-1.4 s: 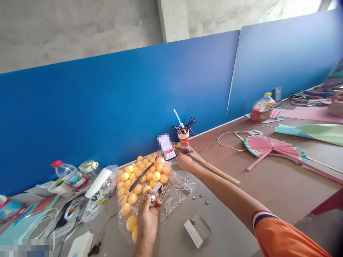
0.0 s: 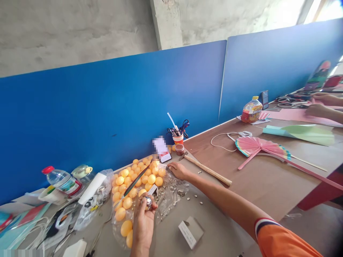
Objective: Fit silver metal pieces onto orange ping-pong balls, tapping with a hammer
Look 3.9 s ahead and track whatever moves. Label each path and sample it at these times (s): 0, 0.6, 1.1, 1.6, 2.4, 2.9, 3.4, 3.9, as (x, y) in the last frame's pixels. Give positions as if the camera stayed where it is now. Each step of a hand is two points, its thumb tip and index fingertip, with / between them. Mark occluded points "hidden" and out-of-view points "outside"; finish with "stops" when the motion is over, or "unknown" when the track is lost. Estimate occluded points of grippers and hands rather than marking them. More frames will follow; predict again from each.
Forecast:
right hand: (170, 167)/(167, 168) (185, 174)/(182, 170) (180, 182)/(177, 173) (177, 193)/(175, 181) (165, 177)/(165, 173) (164, 176)/(163, 180) (166, 175)/(163, 176) (166, 172)/(159, 164)

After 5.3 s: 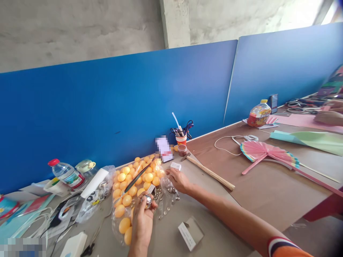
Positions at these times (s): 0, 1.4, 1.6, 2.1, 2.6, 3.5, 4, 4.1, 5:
orange ping-pong ball studded with silver tacks: (148, 201) (146, 201) (147, 199) (151, 194) (147, 199) (158, 195) stops
left hand: (146, 196)/(147, 194) (145, 195)/(145, 193) (144, 195)/(146, 192) (147, 196)/(149, 191) (141, 195)/(149, 194) (156, 196)/(153, 189) (156, 196)/(155, 189) stops
right hand: (168, 176)/(164, 173) (171, 179)/(169, 180) unknown

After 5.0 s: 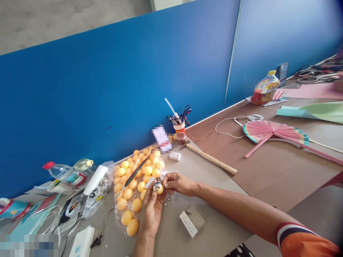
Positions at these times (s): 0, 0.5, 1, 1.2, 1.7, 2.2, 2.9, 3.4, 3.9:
right hand: (163, 187)/(164, 187) (162, 188)/(165, 187) (162, 187)/(165, 187) (162, 187)/(165, 187) (163, 189)/(166, 188) (163, 186)/(165, 185) (172, 186)/(170, 187) (181, 184)/(179, 186) (179, 185)/(178, 186)

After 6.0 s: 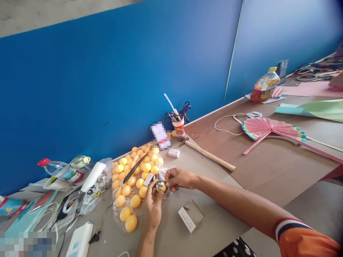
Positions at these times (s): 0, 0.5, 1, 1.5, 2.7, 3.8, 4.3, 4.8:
left hand: (162, 188)/(158, 181) (161, 188)/(157, 180) (162, 188)/(158, 181) (155, 185)/(151, 179) (156, 186)/(152, 181) (158, 187)/(154, 181) stops
right hand: (167, 187)/(167, 185) (163, 186)/(165, 184) (164, 186)/(166, 182) (173, 188)/(170, 186) (170, 179)/(170, 177) (165, 179)/(166, 179) (165, 182)/(164, 180) (165, 184)/(165, 182)

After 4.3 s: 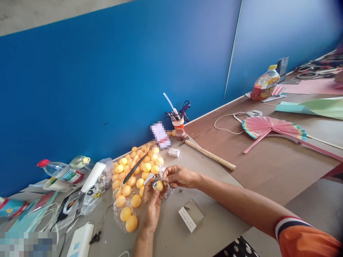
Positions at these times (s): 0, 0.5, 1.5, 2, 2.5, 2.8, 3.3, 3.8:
right hand: (164, 182)/(164, 180) (165, 183)/(165, 181) (167, 186)/(168, 183) (166, 186)/(167, 181) (168, 184)/(170, 182) (183, 193)/(179, 190) (175, 183)/(175, 184) (165, 179)/(167, 177)

